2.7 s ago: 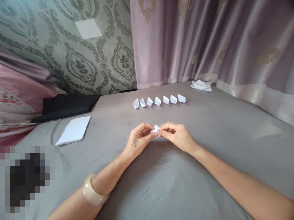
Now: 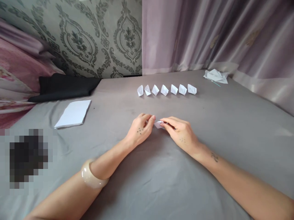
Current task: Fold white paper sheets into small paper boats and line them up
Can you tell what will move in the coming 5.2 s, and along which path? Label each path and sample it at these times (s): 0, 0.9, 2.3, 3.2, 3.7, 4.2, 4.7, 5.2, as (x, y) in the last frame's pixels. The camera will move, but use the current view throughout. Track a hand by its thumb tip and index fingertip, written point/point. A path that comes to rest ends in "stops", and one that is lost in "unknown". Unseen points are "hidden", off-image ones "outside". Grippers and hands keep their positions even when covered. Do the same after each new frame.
white paper boat: (158, 125) (158, 125) (158, 127) (158, 124) (158, 121) (161, 118) (158, 120) (157, 122)
left hand: (155, 118)/(157, 122) (158, 126)/(160, 125) (150, 128)/(157, 128) (155, 127)/(156, 127) (159, 122)/(157, 121) (159, 121)/(155, 109) (159, 116)/(156, 123) (158, 117)/(152, 126)
right hand: (163, 124)/(158, 122) (165, 125)/(158, 127) (168, 128)/(159, 127) (161, 127)/(161, 129) (162, 121)/(161, 124) (163, 121)/(166, 118) (161, 123)/(158, 125) (159, 126)/(157, 128)

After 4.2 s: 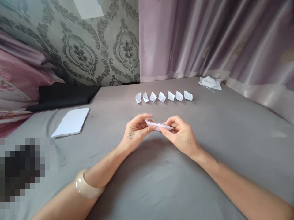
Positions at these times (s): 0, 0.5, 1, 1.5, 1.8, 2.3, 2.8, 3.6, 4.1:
white paper boat: (158, 125) (156, 127) (154, 129) (155, 128) (155, 125) (154, 127) (156, 127) (155, 134) (155, 134)
left hand: (156, 128)/(153, 117) (156, 124)/(154, 130) (156, 124)/(150, 134) (156, 124)/(153, 133) (158, 126)/(152, 135) (154, 122)/(151, 132) (156, 123)/(155, 124) (155, 127)/(159, 125) (155, 129)/(156, 124)
right hand: (160, 129)/(164, 125) (158, 130)/(155, 132) (156, 133)/(155, 136) (156, 135)/(155, 140) (153, 133)/(157, 141) (151, 136)/(156, 145) (158, 134)/(160, 143) (156, 133)/(157, 142) (159, 138)/(158, 142)

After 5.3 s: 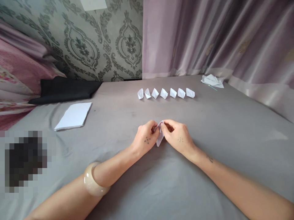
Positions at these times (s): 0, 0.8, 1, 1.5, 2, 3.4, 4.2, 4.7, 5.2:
white paper boat: (160, 133) (161, 131) (161, 130) (155, 120) (158, 125) (148, 120) (129, 95) (129, 92) (130, 93)
left hand: (159, 128)/(158, 132) (159, 133)/(163, 133) (158, 132)/(160, 136) (153, 125)/(155, 128) (154, 128)/(160, 125) (149, 121)/(150, 117) (119, 106)/(118, 104) stops
right hand: (162, 125)/(160, 128) (165, 124)/(164, 128) (166, 123)/(163, 127) (158, 133)/(159, 138) (163, 127)/(163, 134) (154, 129)/(154, 134) (131, 103)/(130, 105) (131, 98)/(130, 99) (131, 99)/(132, 98)

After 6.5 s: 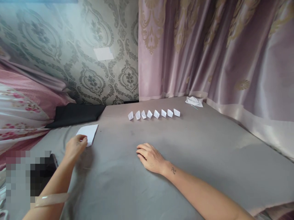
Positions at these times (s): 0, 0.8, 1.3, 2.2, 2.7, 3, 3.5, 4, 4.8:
white paper sheet: (87, 134) (87, 134) (87, 134) (87, 134) (85, 134) (84, 134) (129, 129) (145, 142) (147, 142)
left hand: (89, 139)/(88, 139) (85, 135)/(78, 138) (86, 142)/(79, 142) (95, 131)/(83, 140) unknown
right hand: (140, 155)/(136, 155) (140, 155)/(136, 155) (140, 155)/(136, 154) (140, 154)/(135, 154) (140, 154)/(135, 153) (140, 154)/(135, 154) (147, 139)/(143, 140) (152, 139)/(153, 142) (155, 141)/(155, 139)

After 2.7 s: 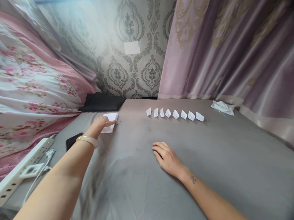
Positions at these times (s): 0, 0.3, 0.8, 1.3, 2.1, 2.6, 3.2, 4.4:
white paper sheet: (108, 122) (107, 121) (150, 125) (162, 142) (164, 141) (163, 140) (162, 139) (161, 139)
right hand: (157, 152)/(151, 150) (156, 152)/(151, 150) (166, 139)/(161, 139) (170, 139)/(170, 143) (172, 142)/(173, 140) (173, 142)/(172, 141) (172, 146)/(171, 148) (170, 141)/(174, 147)

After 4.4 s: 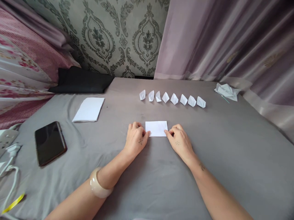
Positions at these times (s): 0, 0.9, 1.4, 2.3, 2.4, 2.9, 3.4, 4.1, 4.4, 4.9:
left hand: (148, 132)/(145, 137) (148, 132)/(149, 131) (144, 148)/(150, 142) (143, 143)/(145, 143) (144, 140)/(145, 140) (147, 139)/(155, 133) (149, 135)/(158, 126) (150, 127)/(150, 124) (146, 134)/(154, 126) (150, 138)/(157, 130)
right hand: (166, 130)/(170, 137) (166, 134)/(160, 136) (152, 146)/(149, 133) (166, 135)/(164, 137) (169, 129)/(166, 127) (167, 132)/(166, 130) (165, 136)/(168, 137) (165, 133)/(165, 127) (168, 133)/(167, 129) (168, 132)/(165, 129)

